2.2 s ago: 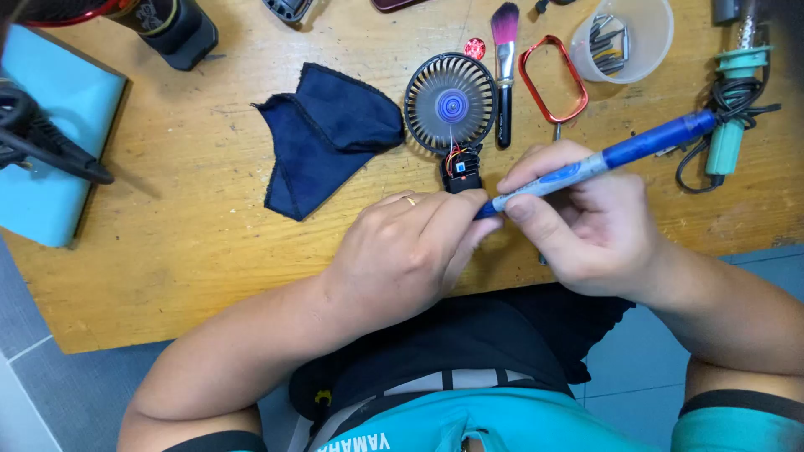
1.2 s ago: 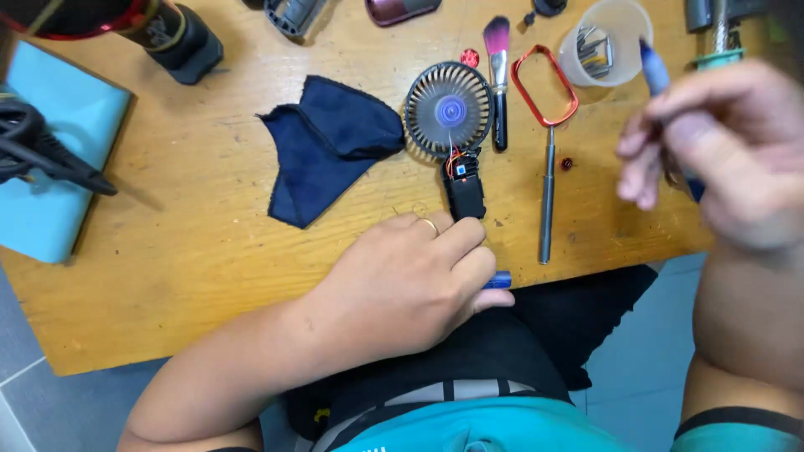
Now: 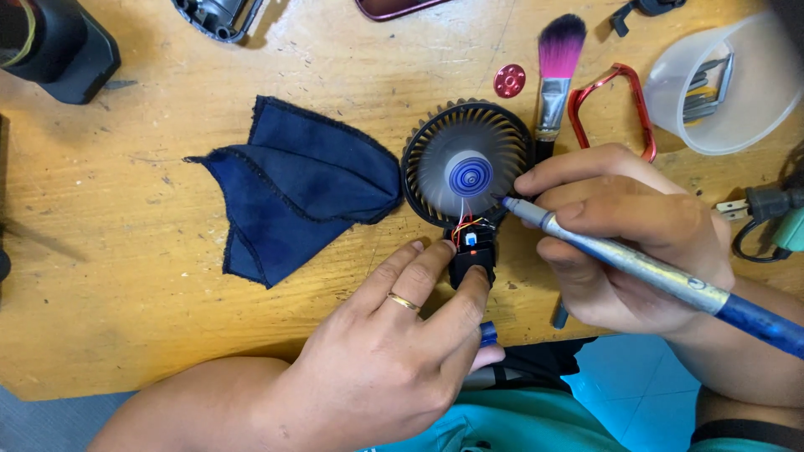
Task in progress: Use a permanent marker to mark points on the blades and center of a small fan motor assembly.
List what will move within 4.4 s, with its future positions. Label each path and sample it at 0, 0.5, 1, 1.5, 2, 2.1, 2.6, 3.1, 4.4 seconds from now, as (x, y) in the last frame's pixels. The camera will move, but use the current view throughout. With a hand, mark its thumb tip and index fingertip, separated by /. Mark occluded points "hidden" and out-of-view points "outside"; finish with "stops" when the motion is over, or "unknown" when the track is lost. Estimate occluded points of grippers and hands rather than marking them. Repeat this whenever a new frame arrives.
blue and silver permanent marker: (660, 276) (654, 267) (652, 264) (650, 262) (649, 259) (648, 259) (646, 257) (647, 256) (650, 248)
right hand: (532, 251)/(568, 213) (528, 237)/(569, 202) (528, 231)/(558, 203) (527, 231)/(562, 195) (527, 228)/(557, 196) (527, 227)/(558, 196) (525, 226)/(555, 198) (527, 224)/(558, 195) (528, 233)/(562, 194)

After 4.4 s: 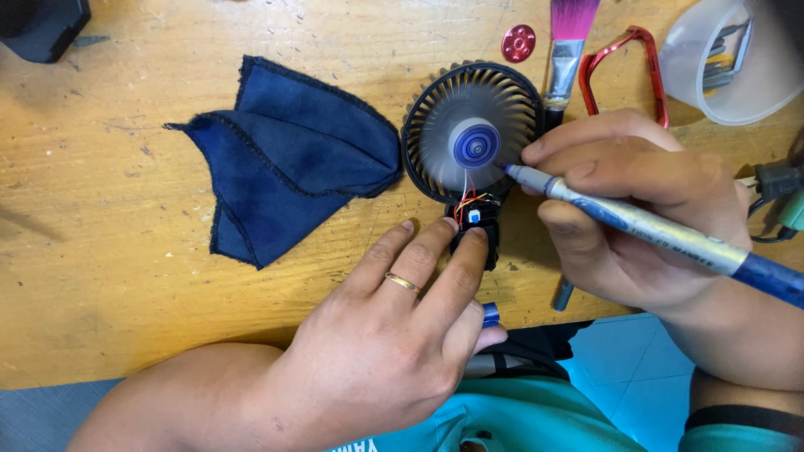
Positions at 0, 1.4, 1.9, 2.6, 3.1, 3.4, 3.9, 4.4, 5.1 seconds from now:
blue and silver permanent marker: (660, 230) (662, 205) (660, 205) (647, 220) (647, 219) (646, 218) (656, 218) (671, 203) (687, 196)
right hand: (532, 218)/(568, 176) (541, 196)/(580, 156) (539, 196)/(584, 156) (518, 214)/(571, 166) (522, 210)/(572, 167) (522, 209)/(572, 166) (535, 214)/(582, 167) (564, 208)/(617, 156) (576, 197)/(611, 147)

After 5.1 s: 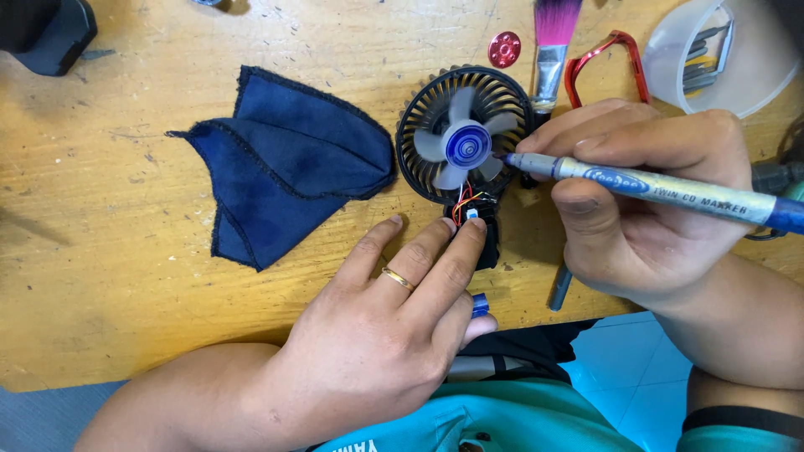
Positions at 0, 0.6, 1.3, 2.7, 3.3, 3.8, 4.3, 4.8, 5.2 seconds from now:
blue and silver permanent marker: (662, 190) (657, 191) (660, 202) (661, 195) (661, 193) (659, 199) (655, 200) (649, 199) (646, 198)
right hand: (557, 193)/(589, 144) (550, 194)/(591, 145) (548, 201)/(594, 153) (549, 195)/(587, 147) (549, 190)/(591, 144) (542, 191)/(584, 149) (538, 194)/(580, 148) (535, 192)/(573, 151) (531, 193)/(574, 150)

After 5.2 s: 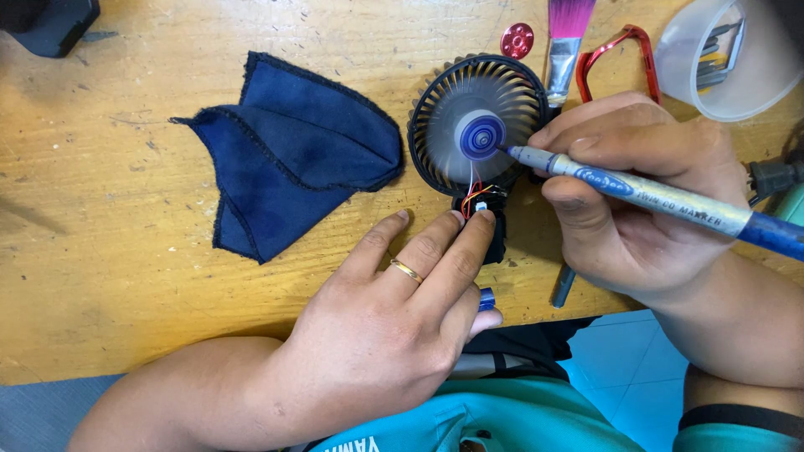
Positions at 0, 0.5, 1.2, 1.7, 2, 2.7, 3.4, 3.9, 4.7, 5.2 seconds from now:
blue and silver permanent marker: (660, 196) (659, 196) (657, 195) (663, 232) (663, 228) (651, 222) (653, 218) stops
left hand: (493, 319)/(473, 270) (492, 316)/(472, 268) (492, 317)/(472, 269) (488, 317)/(469, 267) (488, 317)/(472, 262) (489, 315)/(474, 251) stops
right hand: (542, 190)/(587, 147) (541, 189)/(586, 147) (541, 184)/(586, 146) (540, 190)/(587, 159) (535, 188)/(583, 158) (515, 182)/(563, 158) stops

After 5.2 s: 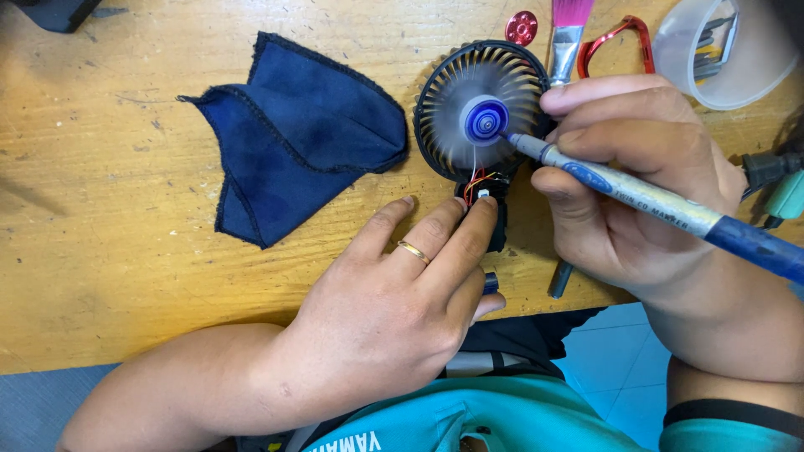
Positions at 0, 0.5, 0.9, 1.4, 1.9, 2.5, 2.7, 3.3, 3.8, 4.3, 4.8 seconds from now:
blue and silver permanent marker: (658, 203) (662, 203) (665, 201) (694, 215) (693, 210) (608, 211) (571, 203) (531, 202) (523, 192) (593, 200) (679, 207)
blue marker cap: (490, 284) (490, 284) (491, 285) (474, 243) (488, 277) (500, 287) (499, 294) (491, 289) (490, 287) (491, 292) (492, 294)
left hand: (498, 302)/(479, 243) (497, 302)/(482, 242) (497, 304)/(481, 244) (490, 246)/(448, 224) (494, 285)/(457, 256) (505, 300)/(484, 257) (505, 308)/(484, 259) (495, 303)/(472, 260) (494, 303)/(476, 253) (497, 306)/(476, 261) (495, 313)/(474, 263)
right hand: (524, 167)/(572, 144) (530, 168)/(576, 141) (531, 168)/(582, 137) (584, 151)/(625, 130) (571, 156)/(612, 129) (544, 164)/(563, 164) (503, 175)/(522, 174) (487, 181)/(491, 171) (488, 166)/(480, 158) (537, 158)/(566, 168) (549, 181)/(592, 145)

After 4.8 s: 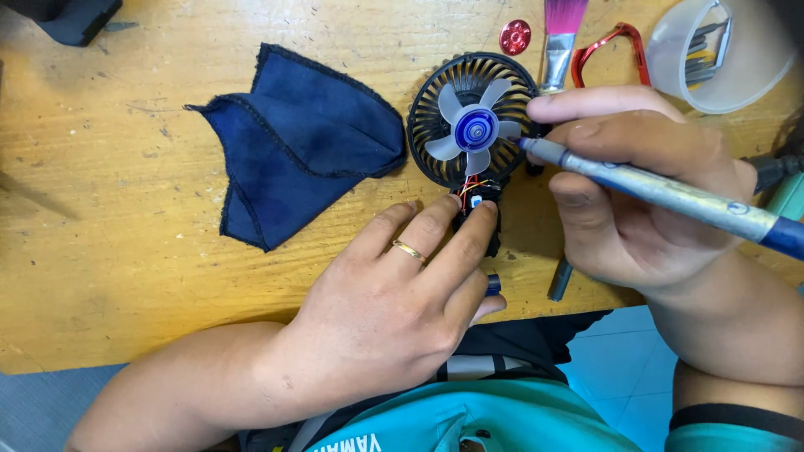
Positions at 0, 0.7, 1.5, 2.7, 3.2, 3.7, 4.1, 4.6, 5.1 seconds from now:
blue and silver permanent marker: (672, 195) (658, 203) (645, 200) (644, 197) stops
left hand: (495, 303)/(475, 255) (499, 302)/(475, 255) (498, 301)/(466, 265) stops
right hand: (546, 173)/(587, 136) (527, 173)/(564, 144) (512, 173)/(543, 149) (506, 172)/(538, 141) (508, 168)/(538, 142) stops

